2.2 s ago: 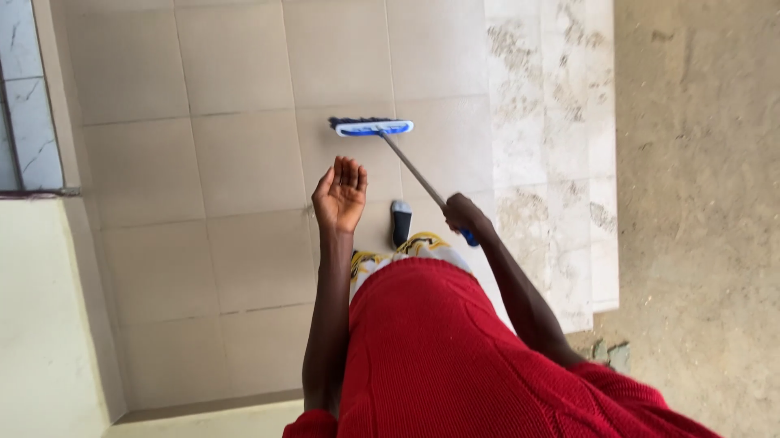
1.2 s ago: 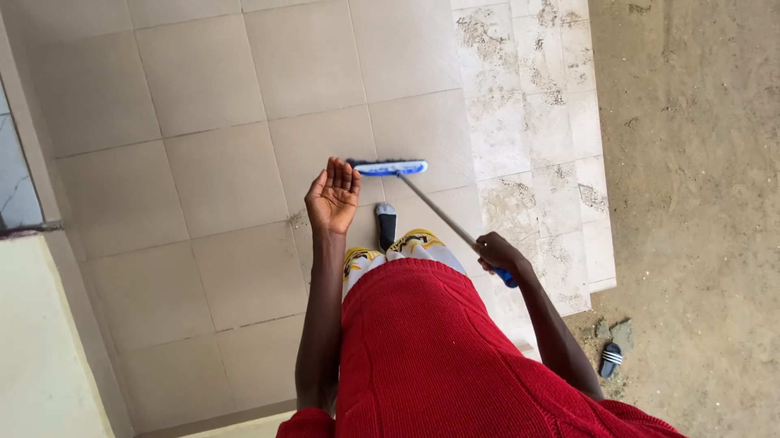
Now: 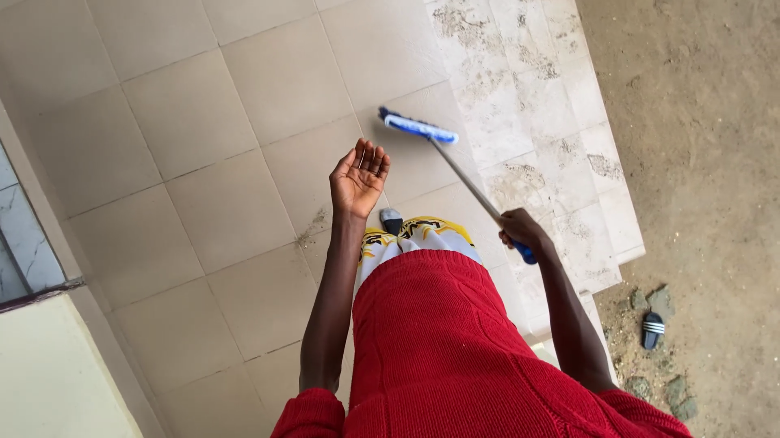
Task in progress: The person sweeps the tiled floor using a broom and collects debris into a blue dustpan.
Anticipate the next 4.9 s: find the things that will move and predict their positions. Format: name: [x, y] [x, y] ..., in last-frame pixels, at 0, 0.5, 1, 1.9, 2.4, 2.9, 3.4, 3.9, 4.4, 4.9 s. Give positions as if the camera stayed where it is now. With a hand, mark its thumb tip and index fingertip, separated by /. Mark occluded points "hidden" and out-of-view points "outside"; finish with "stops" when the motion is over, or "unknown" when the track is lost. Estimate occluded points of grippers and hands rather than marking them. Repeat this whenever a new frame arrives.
blue and white broom with metal handle: [458, 173] [471, 171] [462, 243] [432, 284] [455, 252] [454, 282] [434, 195] [435, 110] [441, 63] [432, 4]
left hand: [353, 151]/[361, 142] [359, 179]/[367, 170] [359, 210]/[367, 201] [314, 304]/[317, 294] [321, 316]/[324, 306] [340, 281]/[346, 272] [331, 194]/[354, 176] [333, 56]/[368, 42] outside outside
right hand: [498, 222]/[499, 234] [487, 231]/[491, 233] [494, 301]/[496, 313] [481, 324]/[485, 335] [476, 288]/[481, 300] [488, 325]/[487, 337] [475, 253]/[470, 259] [465, 166]/[459, 178] [450, 124]/[443, 140] [411, 73]/[400, 86]

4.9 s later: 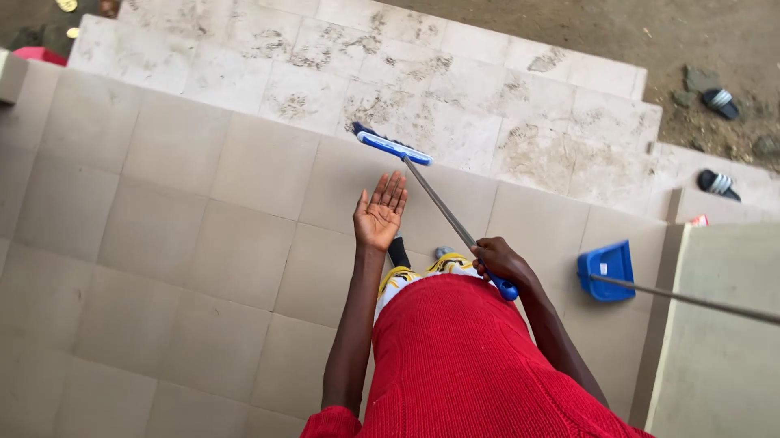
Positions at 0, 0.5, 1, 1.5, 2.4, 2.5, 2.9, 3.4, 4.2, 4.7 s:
blue and white broom with metal handle: [430, 195] [469, 217] [519, 270] [549, 319] [621, 312] [635, 315] [702, 330] [722, 323] [740, 319] [679, 318]
blue long-handled dustpan: [607, 271] [607, 271] [607, 271] [607, 271] [607, 271] [607, 271] [607, 271] [607, 271] [732, 306] [652, 307]
left hand: [364, 189]/[387, 174] [416, 179]/[441, 173] [485, 226]/[510, 232] [521, 268]/[544, 278] [709, 294]/[723, 314] [728, 297]/[742, 318] [756, 307]/[764, 327] [778, 314]/[776, 331] outside [740, 294]/[733, 293]
right hand: [473, 245]/[473, 257] [485, 275]/[481, 288] [501, 340]/[499, 351] [516, 380]/[510, 392] [572, 342]/[561, 346] [583, 342]/[572, 345] [677, 359]/[670, 359] [750, 351]/[744, 352] [748, 339]/[742, 341] [685, 360]/[681, 360]

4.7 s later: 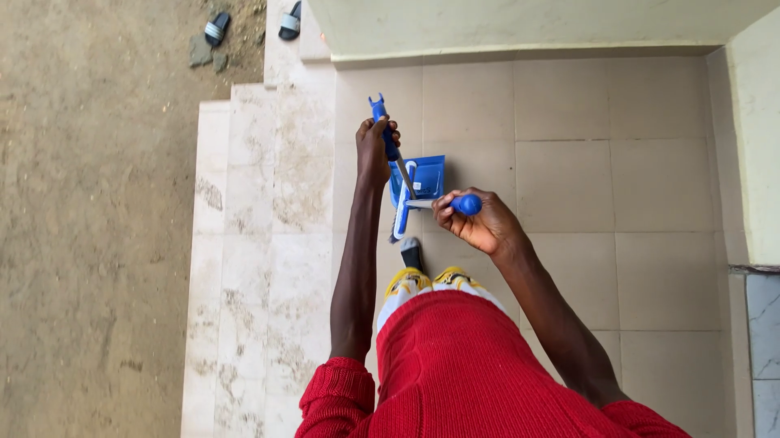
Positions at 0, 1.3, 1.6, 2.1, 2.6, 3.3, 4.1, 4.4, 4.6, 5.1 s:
blue and white broom with metal handle: [422, 203] outside outside outside outside outside outside outside outside outside
blue long-handled dustpan: [418, 179] [430, 375] [437, 423] outside outside outside outside outside [439, 345] [439, 345]
left hand: [384, 117]/[386, 121] [393, 369]/[399, 367] [409, 431]/[414, 426] outside outside outside outside outside outside outside
right hand: [459, 194]/[460, 196] outside outside outside outside outside outside outside outside outside

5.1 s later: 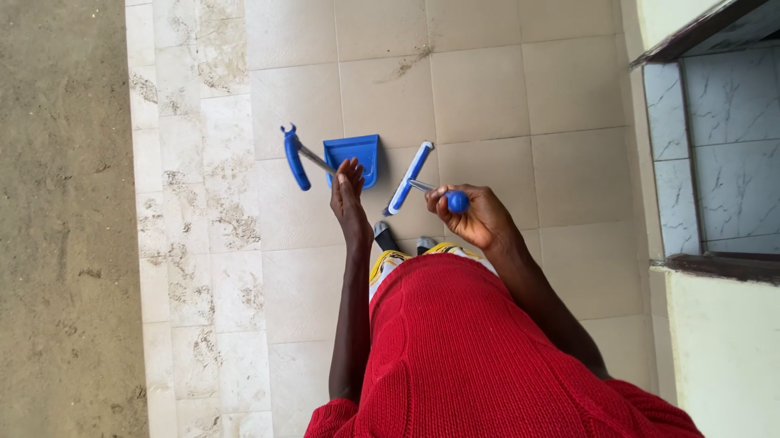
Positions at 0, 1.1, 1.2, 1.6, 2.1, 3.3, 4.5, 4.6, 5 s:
blue and white broom with metal handle: [422, 186] [375, 13] [365, 5] [341, 23] outside outside outside outside outside
left hand: [341, 178]/[347, 160] [312, 56]/[331, 44] [305, 51]/[324, 40] [287, 41]/[304, 32] outside outside outside outside outside
right hand: [450, 191]/[431, 190] [403, 37]/[406, 40] [397, 30]/[403, 33] [379, 57]/[380, 61] [338, 9]/[331, 5] outside outside outside outside

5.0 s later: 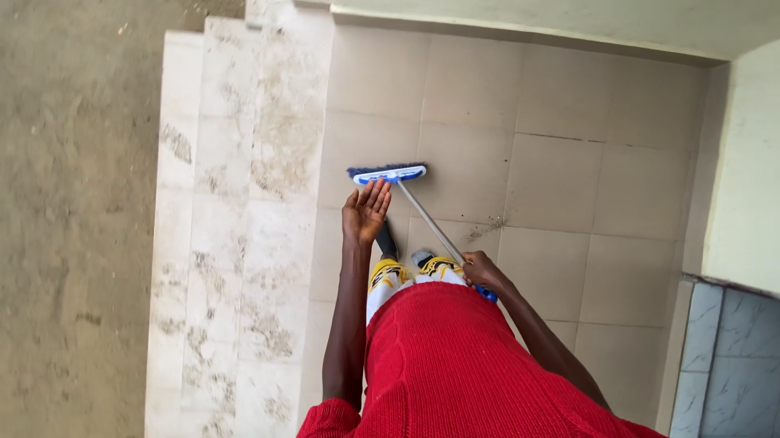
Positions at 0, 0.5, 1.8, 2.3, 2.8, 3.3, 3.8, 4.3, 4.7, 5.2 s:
blue and white broom with metal handle: [422, 213] [405, 112] [371, 38] [460, 34] [500, 79] [509, 44] [531, 38] [501, 99] [574, 50] [470, 73]
left hand: [356, 191]/[373, 179] [356, 181]/[375, 174] [360, 90]/[378, 86] [404, 54]/[423, 56] [421, 59]/[440, 63] [444, 47]/[460, 54] [426, 55]/[441, 62] [434, 39]/[450, 46] [439, 36]/[456, 43] [415, 65]/[432, 70]
right hand: [462, 261]/[461, 266] [415, 156]/[414, 157] [408, 81]/[403, 83] [476, 94]/[476, 91] [498, 132]/[499, 131] [523, 107]/[528, 95] [556, 97]/[556, 89] [486, 165]/[492, 164] [540, 91]/[541, 91] [452, 124]/[458, 122]

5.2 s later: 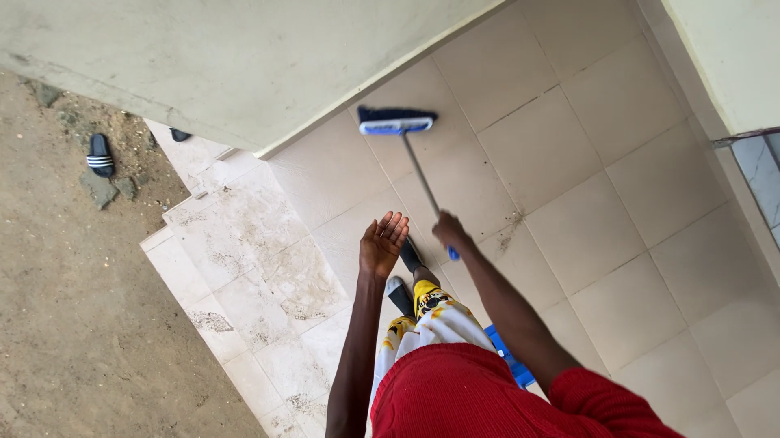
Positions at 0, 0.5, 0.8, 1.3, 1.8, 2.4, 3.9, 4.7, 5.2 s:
blue and white broom with metal handle: [418, 170] [409, 202] [372, 192] [328, 268] [430, 300] [444, 173] [534, 251] [590, 244] [550, 328]
left hand: [374, 222]/[391, 214] [347, 272]/[362, 261] [331, 302]/[344, 286] [324, 340]/[335, 323] [358, 313]/[373, 301] [406, 307]/[423, 297] [490, 308]/[505, 302] [495, 331]/[509, 325] [508, 337]/[525, 336]
right hand: [434, 224]/[438, 216] [433, 259]/[435, 265] [398, 230]/[397, 232] [378, 294]/[375, 284] [477, 349]/[479, 350] [468, 215]/[466, 217] [551, 309]/[551, 303] [572, 281]/[574, 288] [544, 401]/[539, 397]

